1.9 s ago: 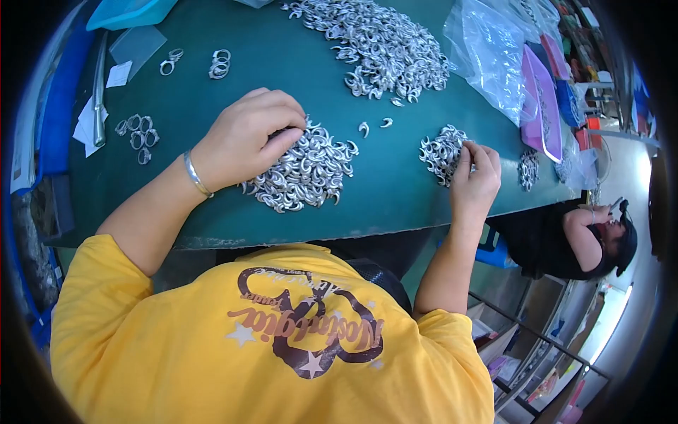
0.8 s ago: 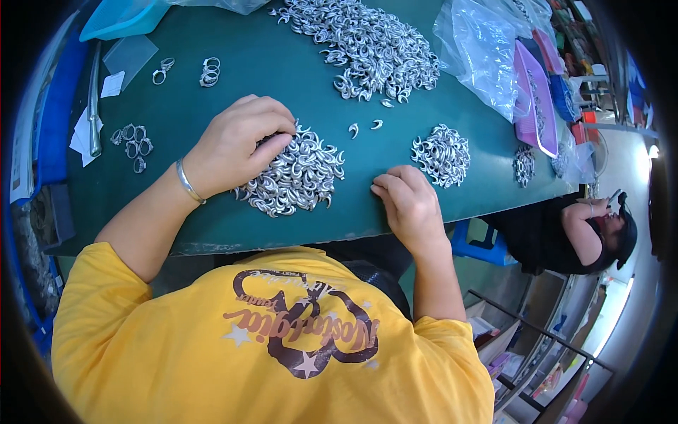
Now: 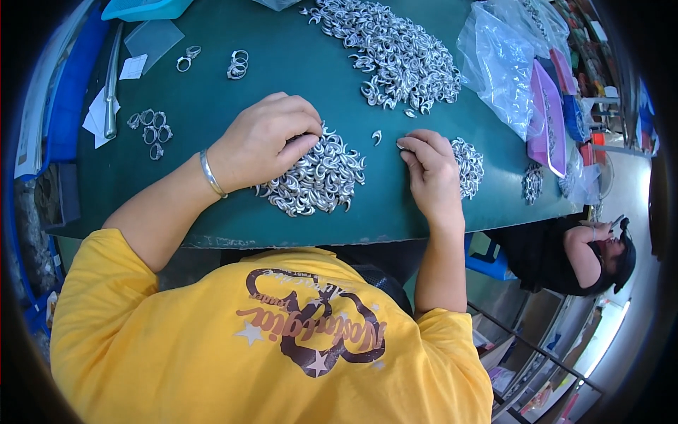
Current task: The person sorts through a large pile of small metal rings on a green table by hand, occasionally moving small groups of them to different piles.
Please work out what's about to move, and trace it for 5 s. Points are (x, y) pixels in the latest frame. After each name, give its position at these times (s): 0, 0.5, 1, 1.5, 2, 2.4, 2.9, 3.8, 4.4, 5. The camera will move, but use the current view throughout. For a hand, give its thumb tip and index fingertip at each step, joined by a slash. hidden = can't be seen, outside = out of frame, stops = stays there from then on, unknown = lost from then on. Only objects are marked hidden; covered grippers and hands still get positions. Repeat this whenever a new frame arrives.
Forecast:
curved silver metal piece: hidden hidden hidden hidden hidden (410, 133) (410, 133) (410, 133) (410, 133) (406, 156)
right hand: (410, 146)/(408, 138) (373, 138)/(371, 128) (413, 152)/(413, 142) (464, 154)/(463, 148) (422, 145)/(408, 126) (420, 155)/(418, 148) (402, 164)/(406, 159) (399, 155)/(401, 149) (424, 140)/(422, 131) (412, 157)/(417, 153)

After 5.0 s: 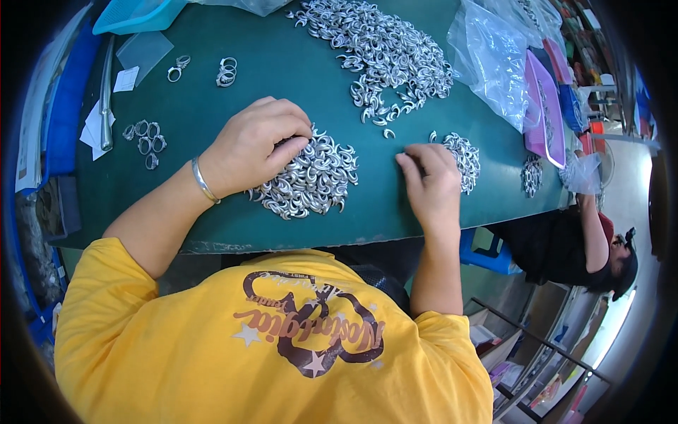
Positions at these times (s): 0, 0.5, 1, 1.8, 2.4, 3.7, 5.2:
right hand: (407, 155)/(411, 151) (430, 157)/(429, 150) (455, 156)/(456, 153) (408, 157)/(408, 152) (444, 174)/(440, 165) (391, 150)/(401, 156) (379, 161)/(387, 154)

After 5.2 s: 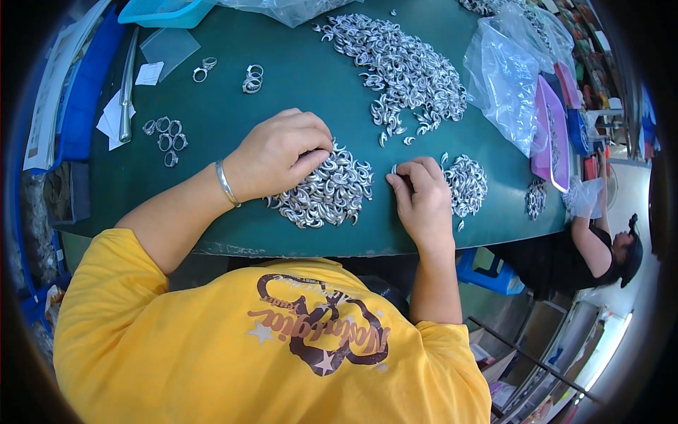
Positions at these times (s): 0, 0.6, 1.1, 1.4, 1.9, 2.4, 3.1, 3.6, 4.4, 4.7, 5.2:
curved silver metal piece: (383, 139) (386, 157) (381, 168) (403, 160) (390, 165) hidden hidden hidden hidden hidden hidden
curved silver metal piece: (409, 140) (409, 140) (409, 140) (409, 140) (409, 140) (409, 140) (400, 153) hidden hidden hidden hidden
curved silver metal piece: hidden hidden hidden hidden hidden hidden hidden (411, 154) (411, 154) (405, 174) hidden
curved silver metal piece: hidden hidden hidden hidden hidden hidden hidden (413, 152) (413, 152) (413, 152) (404, 163)
right hand: (391, 177)/(399, 172) (391, 169)/(394, 156) (386, 175)/(388, 170) (401, 167)/(406, 168) (386, 176)/(392, 170) (373, 160)/(363, 146) (398, 157)/(403, 154) (425, 156)/(411, 136) (422, 177)/(425, 172) (405, 179)/(410, 175) (414, 167)/(414, 163)

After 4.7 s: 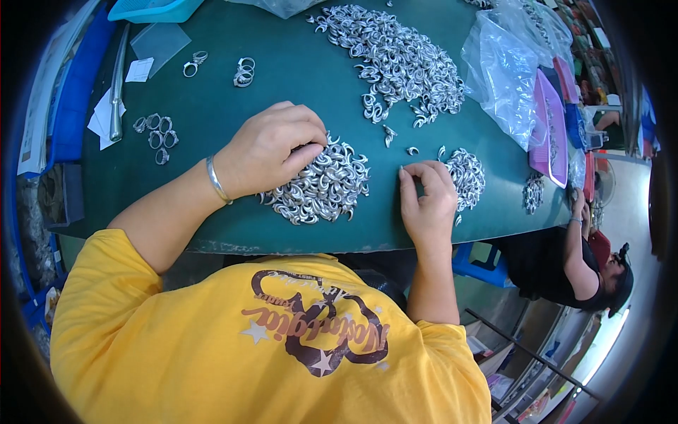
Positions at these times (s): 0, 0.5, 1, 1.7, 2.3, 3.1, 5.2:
curved silver metal piece: hidden hidden hidden (402, 152) (402, 152) (377, 163) hidden
right hand: (402, 172)/(407, 169) (411, 161)/(411, 156) (404, 168)/(407, 162) (429, 144)/(430, 133) (432, 155)/(431, 147) (387, 164)/(392, 160) (407, 165)/(402, 158)

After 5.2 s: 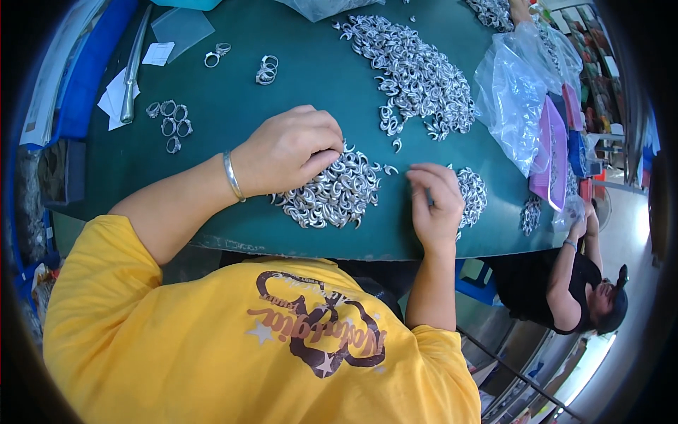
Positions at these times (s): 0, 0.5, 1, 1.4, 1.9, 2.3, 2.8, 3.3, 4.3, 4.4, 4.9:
curved silver metal piece: (390, 170) (400, 173) (402, 177) hidden hidden hidden hidden hidden hidden hidden hidden
curved silver metal piece: (397, 144) (397, 144) (397, 144) (397, 144) (397, 144) (397, 144) (400, 162) (402, 169) hidden hidden hidden
right hand: (415, 179)/(411, 172) (402, 179)/(404, 168) (421, 178)/(422, 170) (453, 184)/(454, 180) (438, 168)/(439, 161) (428, 159)/(425, 150) (401, 164)/(405, 159) (400, 171)/(404, 166) (416, 166)/(417, 160) (416, 172)/(418, 168) (395, 167)/(399, 161)

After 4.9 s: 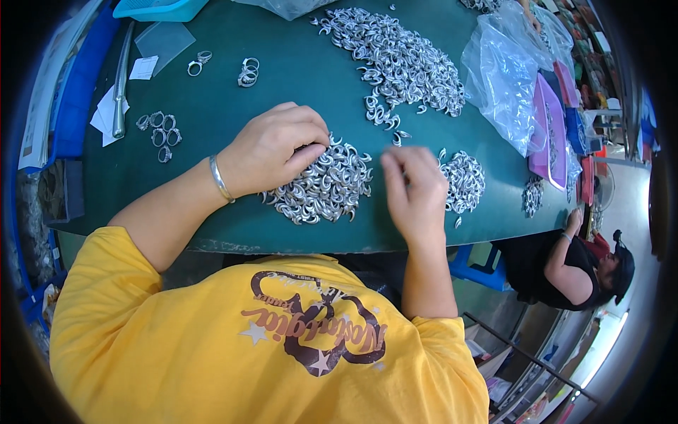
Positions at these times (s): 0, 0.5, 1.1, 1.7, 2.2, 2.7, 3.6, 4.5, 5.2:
curved silver metal piece: (403, 135) (403, 135) (401, 148) (407, 159) hidden hidden hidden hidden hidden
right hand: (387, 158)/(391, 151) (388, 165)/(391, 162) (407, 153)/(407, 146) (417, 154)/(419, 153) (444, 171)/(446, 169) (416, 140)/(418, 139) (445, 153)/(439, 135) (417, 161)/(417, 153) (415, 164)/(415, 157)

